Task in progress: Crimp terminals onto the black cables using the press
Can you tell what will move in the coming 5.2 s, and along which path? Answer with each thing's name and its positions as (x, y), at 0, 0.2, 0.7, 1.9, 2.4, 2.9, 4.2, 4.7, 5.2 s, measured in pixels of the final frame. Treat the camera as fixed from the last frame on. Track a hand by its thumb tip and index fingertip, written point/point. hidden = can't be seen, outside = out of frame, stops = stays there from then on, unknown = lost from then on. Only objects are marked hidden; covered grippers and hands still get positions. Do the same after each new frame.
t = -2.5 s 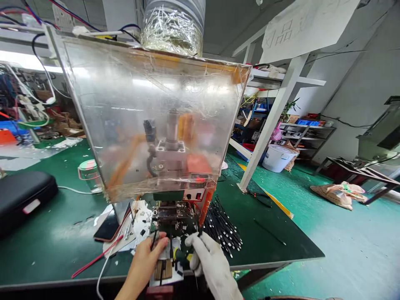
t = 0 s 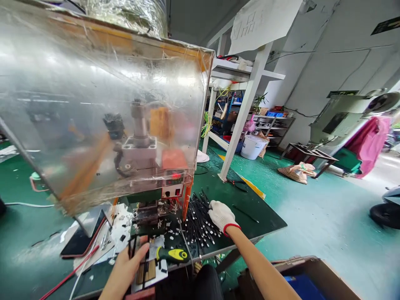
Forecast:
bunch of black cables: (134, 250) (131, 252) (104, 276) hidden (133, 249) (114, 266) (115, 279) (123, 262) (129, 248)
black cable with metal tip: hidden hidden hidden hidden hidden (171, 259) (138, 264) hidden hidden
left hand: (150, 240)/(147, 244) (145, 238)/(144, 253) (122, 263)/(121, 276) unknown
right hand: (212, 211)/(210, 211) (211, 207)/(209, 208) (145, 238)/(145, 249) (169, 223)/(170, 232) (209, 200)/(206, 197) (168, 241)/(171, 247) (142, 246)/(145, 255) (219, 194)/(218, 197) (212, 208)/(211, 211)

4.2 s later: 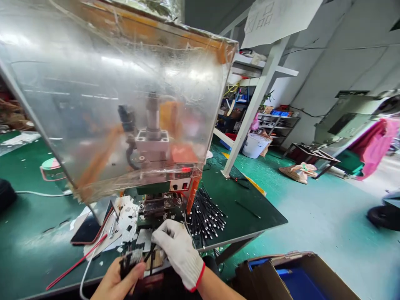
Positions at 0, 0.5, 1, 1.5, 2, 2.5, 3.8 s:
bunch of black cables: (128, 265) (134, 250) (139, 238) (121, 256) (102, 268) (103, 264) (110, 256)
right hand: (153, 236)/(155, 244) (227, 190)/(225, 193) (217, 203)/(216, 206) (211, 205)/(210, 207) (162, 227)/(166, 236) (158, 217)/(162, 225) (221, 194)/(221, 203)

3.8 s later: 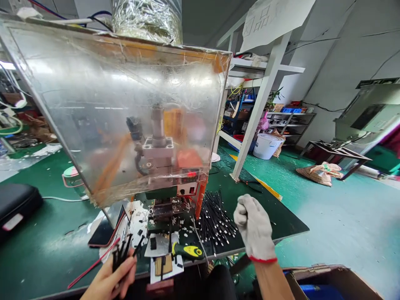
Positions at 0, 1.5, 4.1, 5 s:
scraper with yellow-black handle: (180, 250) (180, 250) (182, 245) (163, 249)
right hand: (228, 198)/(228, 207) outside (195, 257)/(190, 242) (175, 256)/(171, 241)

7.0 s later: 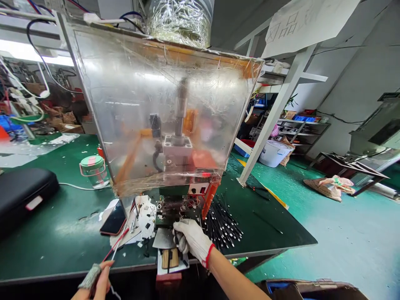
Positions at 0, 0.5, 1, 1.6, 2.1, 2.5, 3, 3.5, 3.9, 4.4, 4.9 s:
bunch of black cables: hidden hidden (177, 244) (171, 251) (142, 261) (140, 268) (158, 266) (152, 244) (167, 246) (149, 250) (143, 254)
black cable with metal tip: hidden hidden hidden hidden (179, 236) (177, 239) (175, 268) hidden hidden hidden hidden
right hand: (172, 224)/(174, 231) (176, 229)/(176, 235) (233, 199)/(232, 196) (218, 220)/(217, 225) (176, 226)/(175, 232) (175, 225)/(174, 231) (182, 277)/(187, 281) (233, 207)/(232, 211) (235, 194)/(233, 197) (181, 231)/(181, 236) (171, 220)/(172, 229)

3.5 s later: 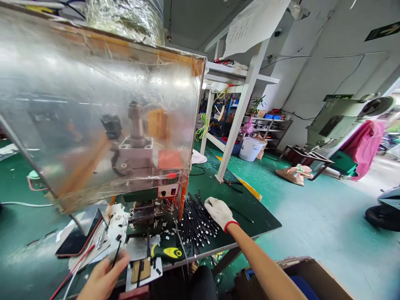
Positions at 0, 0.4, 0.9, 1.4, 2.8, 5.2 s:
bunch of black cables: (116, 257) (134, 256) (112, 265) (105, 271) hidden (121, 250)
left hand: (136, 254)/(134, 253) (147, 241)/(144, 257) (124, 260)/(124, 272) (108, 270)/(111, 288) unknown
right hand: (208, 203)/(207, 207) (209, 190)/(208, 193) (150, 237)/(151, 242) (142, 226)/(143, 236) (205, 205)/(202, 204) (200, 203)/(200, 205)

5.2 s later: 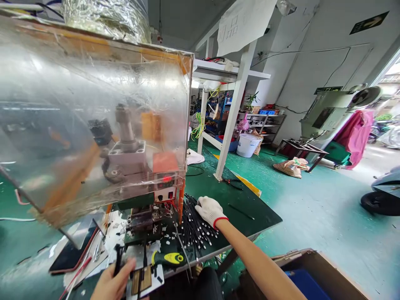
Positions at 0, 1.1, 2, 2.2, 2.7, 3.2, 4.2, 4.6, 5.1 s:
bunch of black cables: (118, 262) (84, 295) outside outside outside outside (81, 297) (85, 299) (105, 297)
black cable with metal tip: hidden hidden hidden hidden hidden hidden (147, 252) (146, 251) (131, 294)
left hand: (140, 256)/(139, 260) (99, 283)/outside (97, 291)/outside (103, 287)/outside outside unknown
right hand: (199, 204)/(199, 207) (173, 235)/(175, 244) (144, 236)/(143, 247) (144, 236)/(144, 246) outside (196, 205)/(195, 207) (144, 237)/(144, 244) (144, 234)/(144, 241) (135, 284)/(149, 290)

